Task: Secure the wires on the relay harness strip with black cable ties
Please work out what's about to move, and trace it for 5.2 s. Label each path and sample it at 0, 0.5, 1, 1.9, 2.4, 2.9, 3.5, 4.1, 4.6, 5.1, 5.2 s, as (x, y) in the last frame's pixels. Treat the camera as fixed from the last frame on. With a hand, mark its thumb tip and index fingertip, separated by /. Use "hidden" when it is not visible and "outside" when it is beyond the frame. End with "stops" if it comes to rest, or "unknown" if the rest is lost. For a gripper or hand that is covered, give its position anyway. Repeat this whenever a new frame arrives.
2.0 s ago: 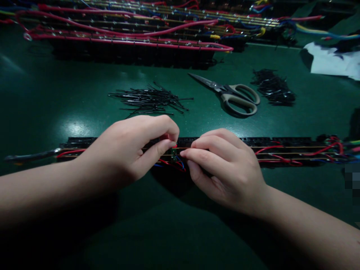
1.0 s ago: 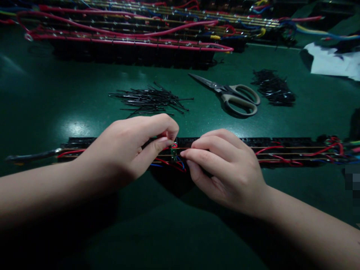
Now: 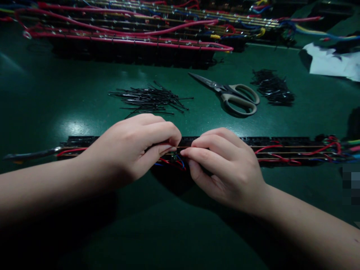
left hand: (167, 139)/(170, 151) (167, 138)/(172, 144) (169, 142)/(170, 147) (170, 141)/(170, 146) (170, 142)/(171, 145) (167, 138)/(169, 146) (168, 139)/(170, 145) (171, 144)/(171, 149) stops

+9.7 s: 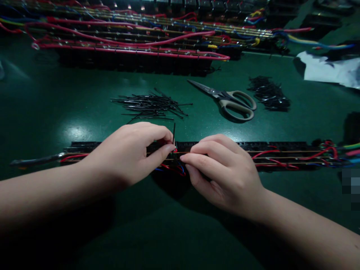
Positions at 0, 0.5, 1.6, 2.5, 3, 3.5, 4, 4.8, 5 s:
black cable tie: hidden hidden hidden hidden (137, 118) (143, 117) (161, 125) (196, 141) (207, 146)
left hand: (173, 145)/(170, 150) (176, 144)/(172, 151) (139, 118)/(143, 117) (139, 117)/(140, 116) (140, 118)/(135, 122) (140, 115)/(139, 120) (166, 162)/(167, 169) (169, 161)/(172, 165) (169, 160)/(176, 159)
right hand: (189, 162)/(183, 163) (177, 175)/(184, 162) (179, 171)/(183, 162) (181, 170)/(182, 161) (182, 169)/(183, 162) (183, 170)/(183, 163) (190, 171)/(190, 164) (201, 155)/(195, 159) (210, 145)/(208, 149)

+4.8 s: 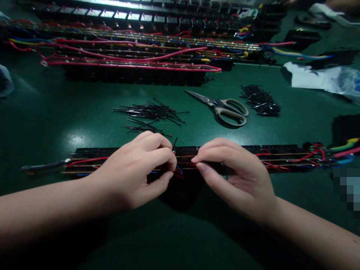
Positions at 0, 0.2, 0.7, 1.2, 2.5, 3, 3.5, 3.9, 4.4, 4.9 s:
black cable tie: (192, 147) (201, 152) (196, 152) (187, 158) hidden hidden hidden (192, 153) (187, 155) hidden
left hand: (167, 166)/(171, 170) (167, 166)/(174, 164) (166, 166)/(175, 164) (167, 165)/(175, 164) (169, 165)/(173, 162) stops
right hand: (197, 161)/(191, 165) (205, 151)/(202, 154) (200, 152)/(197, 156) (193, 158)/(187, 162) (191, 159)/(186, 162) (190, 159)/(185, 162) (191, 158)/(184, 158) (198, 152)/(192, 157) (192, 154)/(186, 155) (190, 156)/(184, 157)

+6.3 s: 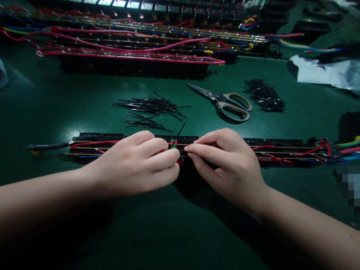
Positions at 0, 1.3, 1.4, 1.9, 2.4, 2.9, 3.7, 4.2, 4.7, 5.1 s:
black relay harness strip with wires: (183, 151) (184, 155) (184, 155) (184, 156) stops
left hand: (169, 159)/(173, 164) (168, 167)/(177, 170) (168, 166)/(176, 170) (171, 169)/(176, 171) (170, 170)/(175, 170) (169, 168)/(177, 166) (174, 166)/(173, 166) (174, 170)/(174, 169) (178, 167)/(174, 170) (173, 166)/(175, 169)
right hand: (192, 150)/(185, 149) (190, 154)/(183, 154) (191, 154)/(183, 154) (191, 156)/(182, 154) (190, 161)/(182, 160) (187, 164)/(184, 166) (192, 163)/(187, 168) (189, 165)/(183, 168) (190, 162)/(184, 166) (193, 161)/(184, 162)

